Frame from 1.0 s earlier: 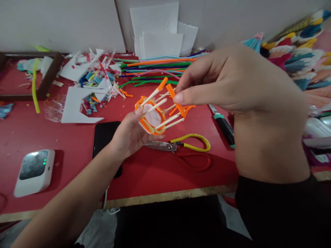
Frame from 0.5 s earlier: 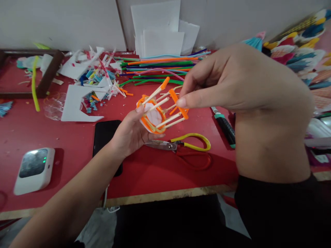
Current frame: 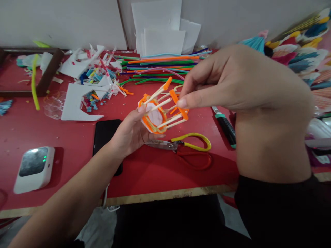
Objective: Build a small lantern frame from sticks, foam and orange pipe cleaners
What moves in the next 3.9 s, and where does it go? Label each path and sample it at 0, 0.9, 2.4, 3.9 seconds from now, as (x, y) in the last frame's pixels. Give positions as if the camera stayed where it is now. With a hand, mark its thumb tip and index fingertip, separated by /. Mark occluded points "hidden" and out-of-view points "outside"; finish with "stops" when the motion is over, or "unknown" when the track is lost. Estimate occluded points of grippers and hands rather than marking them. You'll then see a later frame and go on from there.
stick and foam lantern frame: (158, 111) (159, 111) (159, 111) (144, 111)
short orange pipe cleaner piece: (179, 105) (179, 108) (178, 108) (137, 119)
left hand: (148, 105)/(159, 107) (148, 104)/(161, 108) (148, 104)/(161, 106) (127, 97)/(152, 97)
right hand: (177, 106)/(184, 110) (177, 109)/(185, 112) (177, 107)/(181, 112) (228, 97)/(223, 101)

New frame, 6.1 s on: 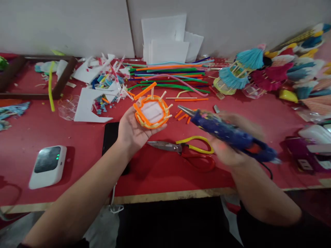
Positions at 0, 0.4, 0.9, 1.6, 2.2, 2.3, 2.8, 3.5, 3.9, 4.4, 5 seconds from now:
blue hot glue gun: (231, 135) (209, 140) (207, 138) (207, 137) (206, 138) (206, 138) (206, 138) (217, 132) stops
right hand: (204, 136)/(202, 129) (200, 141)/(196, 140) (198, 140)/(197, 141) (198, 140)/(199, 141) (199, 140)/(200, 141) (200, 140)/(199, 141) (200, 141)/(199, 142) (206, 136)/(206, 136) stops

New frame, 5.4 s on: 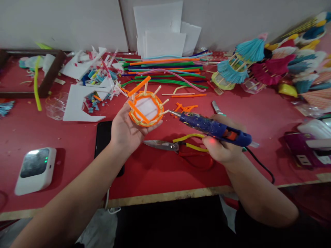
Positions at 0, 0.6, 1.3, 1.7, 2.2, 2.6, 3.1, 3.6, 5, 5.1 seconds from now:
stick and foam lantern frame: (146, 107) (146, 107) (140, 103) (148, 108) (153, 107) (149, 105) (154, 109) (156, 111) hidden hidden
blue hot glue gun: (215, 129) (214, 128) (226, 127) (259, 132) (262, 133) (267, 137) stops
short orange pipe cleaner piece: (138, 112) (138, 111) (129, 108) (134, 104) (143, 99) (133, 97) (135, 100) (141, 100) hidden hidden
short orange pipe cleaner piece: hidden hidden hidden hidden hidden (191, 109) (197, 102) (181, 85) (175, 107) (175, 111)
left hand: (134, 101)/(140, 94) (134, 103)/(141, 96) (129, 100)/(137, 91) (137, 103)/(141, 94) (150, 123)/(145, 94) (165, 123)/(144, 103) (168, 125)/(154, 101) (170, 128)/(157, 109) unknown
right hand: (204, 133)/(204, 134) (205, 132)/(204, 134) (212, 133)/(214, 125) (260, 140)/(264, 130) (232, 115)/(226, 109) (192, 110)/(188, 111) (201, 102)/(198, 104) (176, 89)/(178, 89) (174, 107)/(177, 109) (175, 109)/(178, 111)

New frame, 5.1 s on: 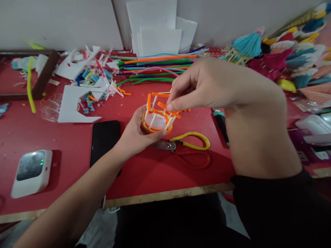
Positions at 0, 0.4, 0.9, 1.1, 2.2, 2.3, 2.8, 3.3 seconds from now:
stick and foam lantern frame: hidden (159, 119) (159, 119) (159, 119) (158, 119) (158, 119) (158, 120) (152, 111)
short orange pipe cleaner piece: hidden (151, 103) (152, 104) (152, 104) (149, 103) (149, 103) (150, 105) (136, 98)
short orange pipe cleaner piece: (170, 110) (168, 115) (168, 116) (168, 116) (163, 117) (163, 117) (162, 119) (153, 112)
right hand: (169, 109)/(172, 111) (169, 114)/(172, 116) (168, 115)/(171, 117) (166, 116)/(171, 119) (163, 120)/(165, 123) (162, 119)/(165, 123) (163, 121)/(163, 124) (242, 91)/(243, 89)

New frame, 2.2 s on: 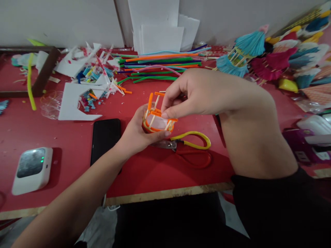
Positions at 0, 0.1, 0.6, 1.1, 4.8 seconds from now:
stick and foam lantern frame: (159, 118) (159, 118) (159, 118) (153, 109) (145, 106)
short orange pipe cleaner piece: (151, 101) (150, 101) (151, 103) (137, 96) (131, 101)
short orange pipe cleaner piece: (164, 116) (164, 116) (163, 117) (154, 111) (148, 124)
left hand: (172, 133)/(159, 113) (172, 133)/(158, 113) (171, 136)/(161, 112) (166, 127)/(151, 100) (165, 130)/(137, 87)
right hand: (164, 118)/(167, 122) (164, 117)/(167, 122) (165, 119)/(165, 123) (245, 90)/(246, 88) unknown

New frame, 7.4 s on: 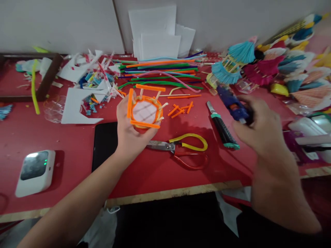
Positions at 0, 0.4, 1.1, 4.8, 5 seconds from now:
stick and foam lantern frame: (145, 110) (135, 101) (152, 115) (165, 116) (169, 124)
blue hot glue gun: (234, 107) (243, 127) hidden (249, 130) (249, 130)
short orange pipe cleaner piece: (130, 103) (114, 94) (140, 96) (174, 94) (178, 105)
short orange pipe cleaner piece: (145, 125) (121, 112) (138, 119) (149, 105) (153, 119)
short orange pipe cleaner piece: hidden hidden (187, 107) (159, 130) (165, 143)
left hand: (159, 125)/(140, 97) (141, 112)/(136, 96) (171, 131)/(151, 97) (173, 141)/(155, 103) (174, 154)/(164, 107)
right hand: (230, 121)/(230, 102) (250, 132)/(249, 123) (192, 105)/(189, 108) (180, 121)/(174, 109) (183, 126)/(178, 115)

